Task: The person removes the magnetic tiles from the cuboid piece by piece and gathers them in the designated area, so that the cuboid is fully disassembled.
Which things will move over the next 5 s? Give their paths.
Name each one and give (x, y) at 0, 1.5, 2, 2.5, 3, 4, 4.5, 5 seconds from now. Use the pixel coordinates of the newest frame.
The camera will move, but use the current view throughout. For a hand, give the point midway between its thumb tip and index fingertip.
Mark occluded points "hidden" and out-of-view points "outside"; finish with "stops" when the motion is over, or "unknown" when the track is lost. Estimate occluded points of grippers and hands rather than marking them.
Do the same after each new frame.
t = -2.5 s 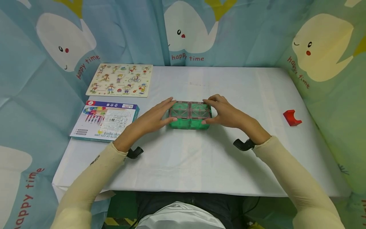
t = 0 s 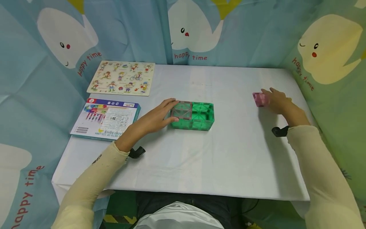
green square magnetic tile: (212, 116) (216, 118) (227, 107) (241, 99) stops
right hand: (269, 96) (226, 113) (239, 102) (254, 94) (253, 97) (216, 123) (214, 128) (218, 126)

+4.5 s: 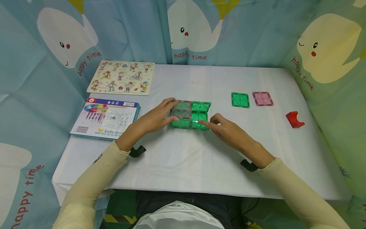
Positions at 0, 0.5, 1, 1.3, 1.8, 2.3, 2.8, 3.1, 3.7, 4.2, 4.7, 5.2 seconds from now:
green square magnetic tile: (201, 125) (201, 124) (227, 93) (222, 96) (219, 98) stops
green square magnetic tile: (201, 107) (201, 107) (201, 107) (201, 107) (201, 107) (201, 107) (200, 107) (200, 108) (220, 98) (223, 116) stops
right hand: (213, 127) (218, 126) (241, 88) (233, 88) (229, 91) (221, 90) (212, 108) (211, 109) (230, 96) (233, 109) (230, 111) (213, 113)

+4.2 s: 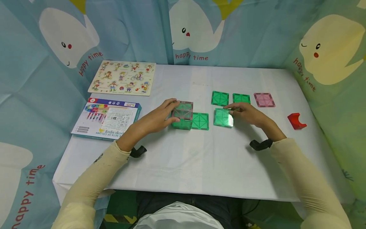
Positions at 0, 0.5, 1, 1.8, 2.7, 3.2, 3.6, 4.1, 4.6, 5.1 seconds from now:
green square magnetic tile: (200, 121) (200, 121) (200, 121) (200, 120) (244, 116) stops
right hand: (234, 110) (231, 112) (214, 114) (208, 120) (254, 116) (254, 121) (227, 107) (194, 104) (195, 105) (199, 102)

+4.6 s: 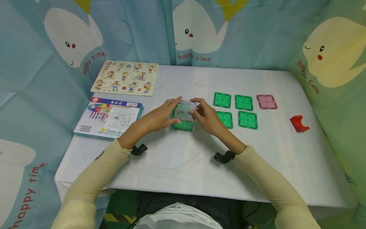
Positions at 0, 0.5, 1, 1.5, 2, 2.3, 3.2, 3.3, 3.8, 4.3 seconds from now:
pink square magnetic tile: (185, 111) (187, 109) (228, 98) (278, 110) (273, 121) stops
right hand: (197, 106) (201, 103) (244, 91) (291, 104) (288, 115) (286, 116) (211, 117) (200, 122) (195, 125) (195, 131)

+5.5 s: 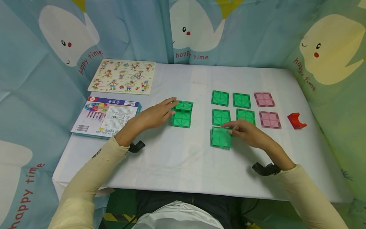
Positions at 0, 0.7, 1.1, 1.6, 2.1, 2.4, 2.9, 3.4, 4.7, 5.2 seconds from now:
green square magnetic tile: (184, 106) (184, 106) (184, 106) (181, 106) (181, 108) (183, 107) (206, 100) (239, 117) (246, 140) (246, 140)
right hand: (233, 129) (231, 133) (221, 122) (193, 107) (192, 106) (193, 105) (216, 97) (252, 111) (241, 122) (193, 119)

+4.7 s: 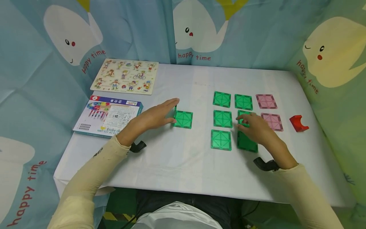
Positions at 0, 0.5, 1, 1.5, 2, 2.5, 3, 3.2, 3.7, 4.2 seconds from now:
green square magnetic tile: (183, 120) (183, 120) (183, 120) (188, 119) (199, 121) (233, 119) (271, 142) (277, 147) stops
right hand: (242, 124) (194, 120) (192, 120) (198, 119) (209, 121) (243, 120) (281, 143) (287, 148) (284, 143) (223, 123)

